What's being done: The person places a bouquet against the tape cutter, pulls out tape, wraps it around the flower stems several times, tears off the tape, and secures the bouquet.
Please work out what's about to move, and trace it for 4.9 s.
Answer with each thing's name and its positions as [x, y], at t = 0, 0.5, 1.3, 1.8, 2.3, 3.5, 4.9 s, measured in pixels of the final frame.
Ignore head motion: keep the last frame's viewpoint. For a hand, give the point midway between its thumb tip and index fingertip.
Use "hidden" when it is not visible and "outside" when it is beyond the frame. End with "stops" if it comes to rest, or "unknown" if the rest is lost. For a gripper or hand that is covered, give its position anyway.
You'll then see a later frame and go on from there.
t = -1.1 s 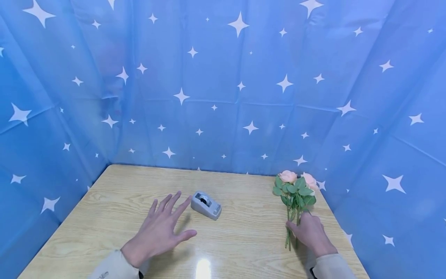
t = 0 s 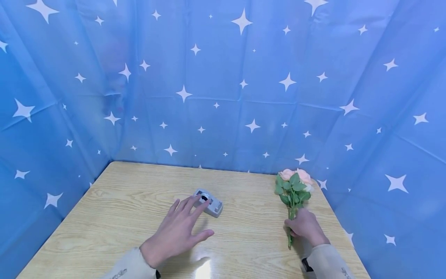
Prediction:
bouquet of pink and white roses: [293, 197] [293, 198] [292, 196] [286, 193] [273, 194] [252, 195] [250, 195]
left hand: [216, 216] [222, 219] [229, 222] [234, 223] [236, 222] [227, 214] [210, 199]
right hand: [295, 228] [294, 228] [293, 226] [287, 223] [277, 224] [256, 226] [249, 224]

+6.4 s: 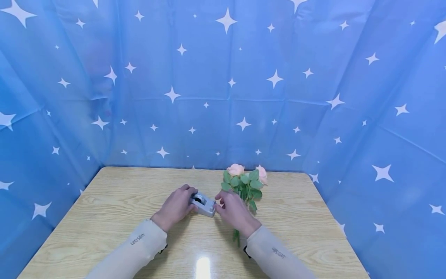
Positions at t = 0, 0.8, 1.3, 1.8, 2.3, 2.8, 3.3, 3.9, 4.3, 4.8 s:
right hand: [220, 203] [213, 204] [214, 205] [213, 202] [216, 202] [223, 205] [235, 208] [242, 209] [248, 210] [252, 215]

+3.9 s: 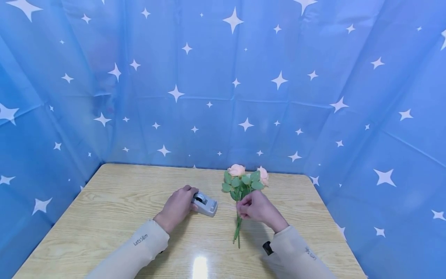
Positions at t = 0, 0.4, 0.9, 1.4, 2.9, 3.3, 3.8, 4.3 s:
right hand: [244, 210] [249, 210] [253, 215] [252, 216] [251, 219] [251, 219] [248, 221] [241, 223]

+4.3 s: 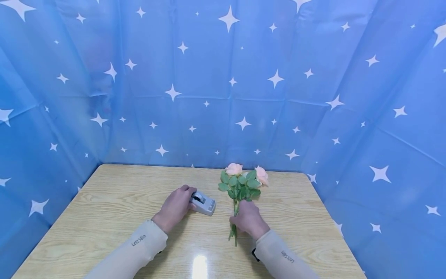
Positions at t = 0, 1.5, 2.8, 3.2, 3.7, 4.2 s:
left hand: [201, 199] [202, 199] [235, 235] [238, 238] [235, 238] [232, 237]
right hand: [239, 222] [246, 220] [241, 219] [239, 218] [235, 217] [232, 216]

